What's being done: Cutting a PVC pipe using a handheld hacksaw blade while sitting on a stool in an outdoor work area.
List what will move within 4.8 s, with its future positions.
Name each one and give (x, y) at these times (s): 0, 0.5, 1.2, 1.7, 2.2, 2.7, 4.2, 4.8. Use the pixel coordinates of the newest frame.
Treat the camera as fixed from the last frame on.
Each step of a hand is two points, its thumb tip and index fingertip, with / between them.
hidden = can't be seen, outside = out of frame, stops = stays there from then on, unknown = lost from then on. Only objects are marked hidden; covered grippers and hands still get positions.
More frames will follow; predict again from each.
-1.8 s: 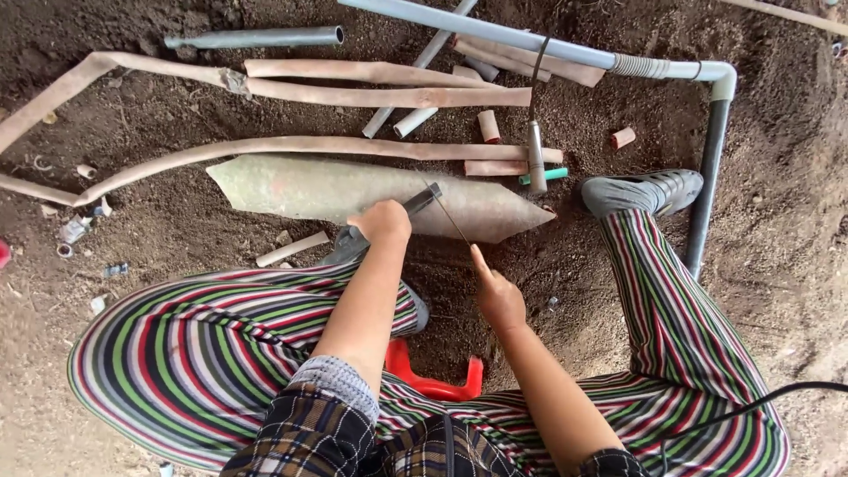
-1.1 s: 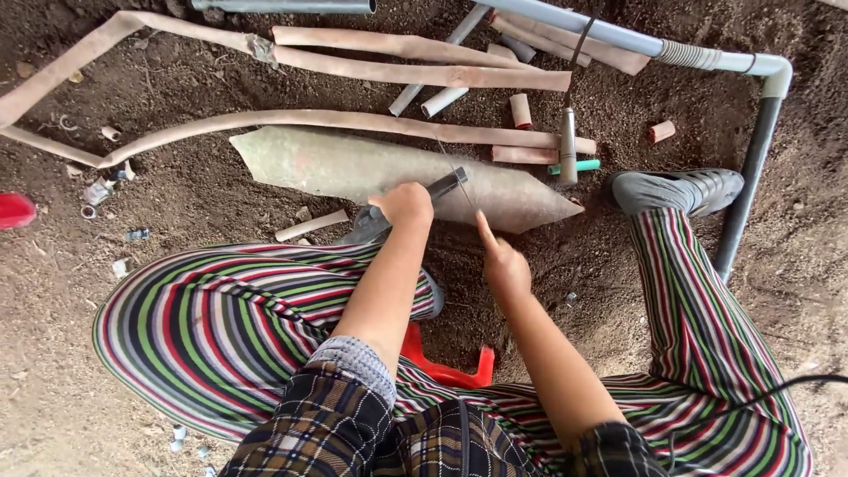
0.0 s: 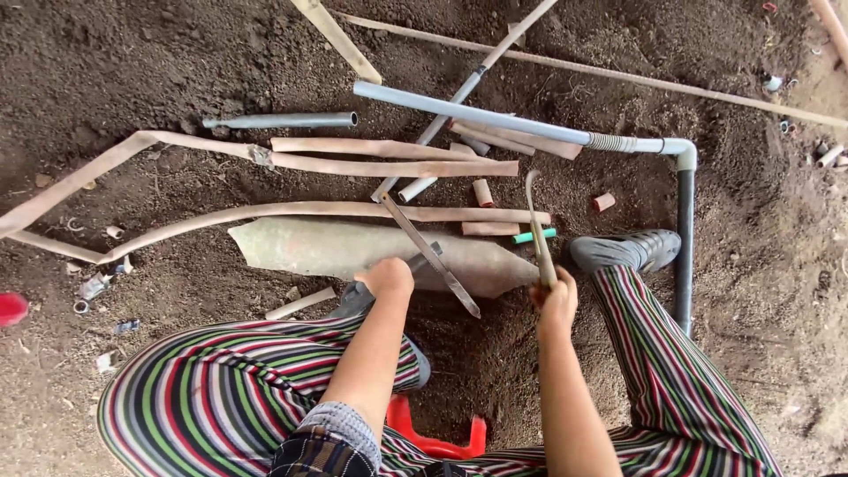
hacksaw blade: (431, 256) (431, 256) (431, 256) (435, 258) (427, 244) (444, 244) (439, 254) (442, 263)
right hand: (552, 280)/(556, 266) outside/(603, 473) (389, 343)/(380, 338) (463, 330)/(482, 296) (463, 309)/(474, 295) (477, 308)/(474, 287) (482, 319)/(463, 285) (491, 328)/(468, 290)

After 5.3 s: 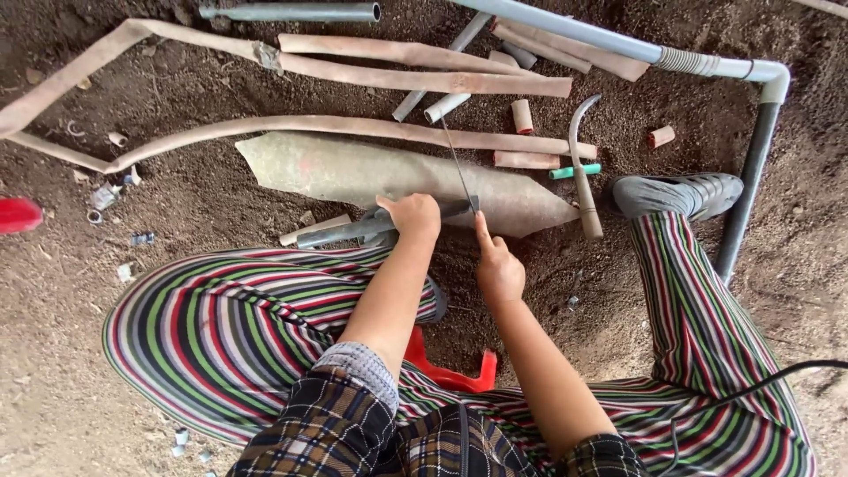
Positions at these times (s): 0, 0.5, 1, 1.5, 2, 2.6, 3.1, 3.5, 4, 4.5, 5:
hacksaw blade: (460, 170) (468, 196) (452, 162) (447, 155) (451, 164) (450, 161) (471, 197) (477, 199) (457, 170) (479, 212) (457, 168)
right hand: (495, 258)/(479, 213) (512, 282)/(494, 232) (496, 252)/(479, 205) (493, 244)/(474, 199) (499, 252)/(481, 206) (500, 250)/(481, 207) (520, 281)/(503, 238) (520, 285)/(507, 242) (503, 260)/(486, 216) (530, 300)/(509, 253) (499, 259)/(483, 214)

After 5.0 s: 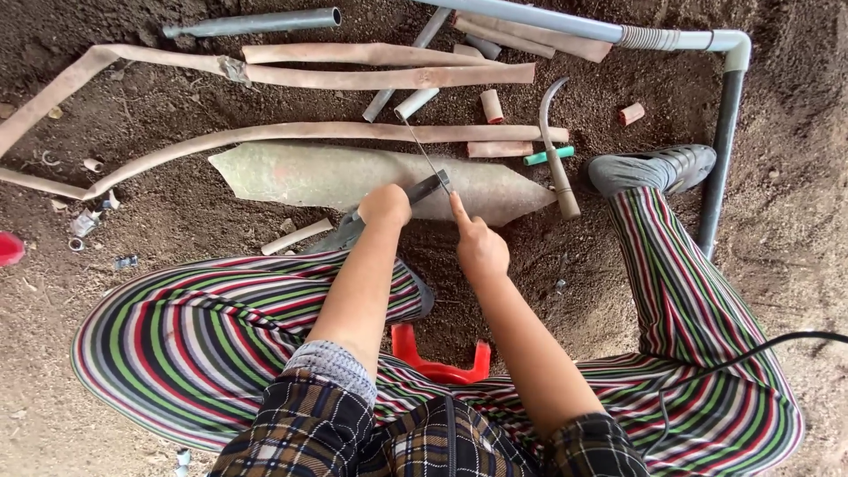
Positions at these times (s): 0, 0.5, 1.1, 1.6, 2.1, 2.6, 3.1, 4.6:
hacksaw blade: (427, 155) (426, 158) (431, 163) (458, 203) (455, 194) (432, 162) (449, 192) (418, 152)
right hand: (479, 243)/(458, 199) (481, 247)/(459, 202) (481, 249)/(461, 203) (510, 287)/(488, 239) (502, 266)/(490, 233) (483, 243)/(462, 202) (504, 270)/(479, 228) (479, 236)/(456, 195)

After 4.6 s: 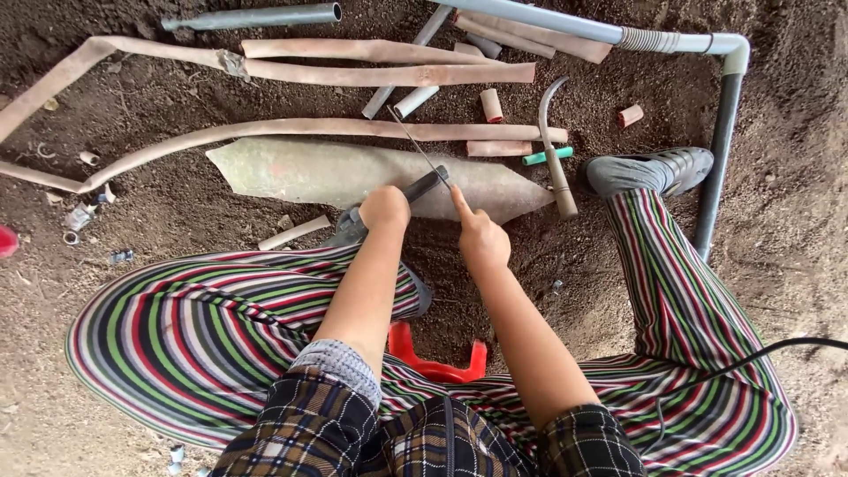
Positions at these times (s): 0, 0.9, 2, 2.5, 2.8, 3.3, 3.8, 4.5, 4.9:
hacksaw blade: (421, 151) (454, 196) (429, 152) (430, 156) (450, 185) (421, 148) (461, 200) (427, 159) (463, 215)
left hand: (393, 197)/(391, 209) (395, 200)/(394, 209) (397, 201)/(396, 207) (395, 199)/(394, 206) (395, 199)/(395, 208) (394, 197)/(393, 207) (415, 213)/(402, 211) (404, 207)/(402, 222) (403, 201)/(403, 217)
right hand: (481, 236)/(458, 194) (502, 280)/(480, 233) (481, 238)/(460, 197) (482, 236)/(461, 196) (503, 261)/(479, 219) (480, 232)/(457, 191) (518, 280)/(495, 238) (486, 245)/(463, 202) (514, 285)/(490, 241)

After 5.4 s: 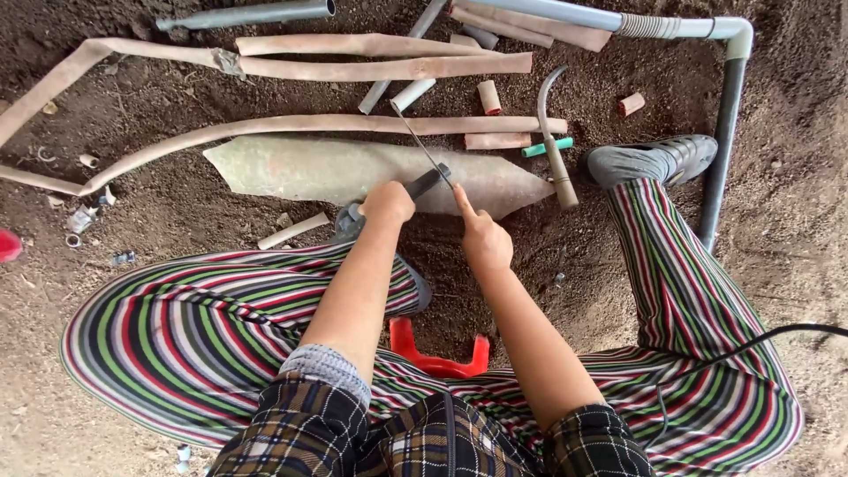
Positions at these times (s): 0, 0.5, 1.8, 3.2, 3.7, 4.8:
hacksaw blade: (425, 150) (456, 199) (457, 201) (451, 196) (453, 195) (418, 146)
left hand: (403, 202)/(398, 210) (395, 200)/(395, 213) (390, 192)/(398, 203) (385, 193)/(394, 202) (387, 190)/(393, 202) (405, 199)/(396, 206)
right hand: (480, 232)/(457, 189) (516, 277)/(491, 234) (514, 281)/(493, 241) (505, 278)/(481, 232) (511, 273)/(486, 229) (466, 223)/(447, 182)

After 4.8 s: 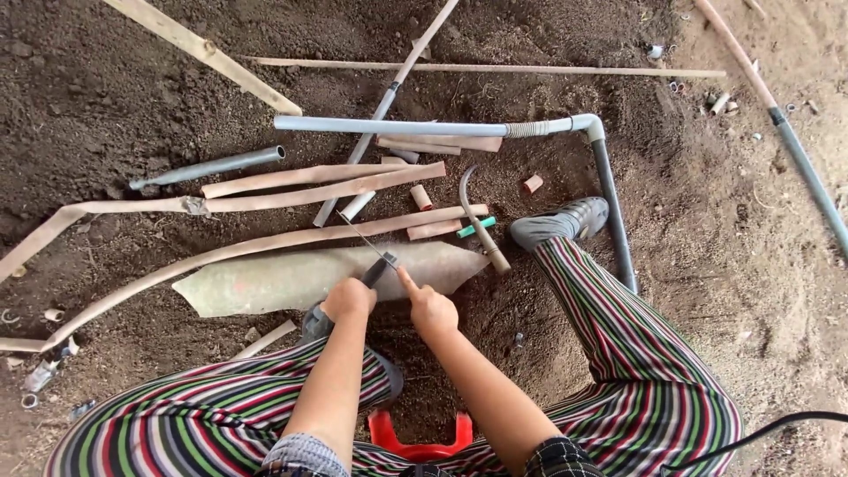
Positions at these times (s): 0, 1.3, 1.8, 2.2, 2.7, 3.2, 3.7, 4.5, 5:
hacksaw blade: (370, 244) (413, 286) (405, 283) (375, 252) (383, 260) (401, 277) (406, 283) (405, 278) (411, 285)
right hand: (424, 301)/(400, 269) (479, 342)/(449, 310) (472, 338)/(442, 309) (441, 318)/(411, 285) (439, 317)/(412, 284) (465, 341)/(434, 305) stops

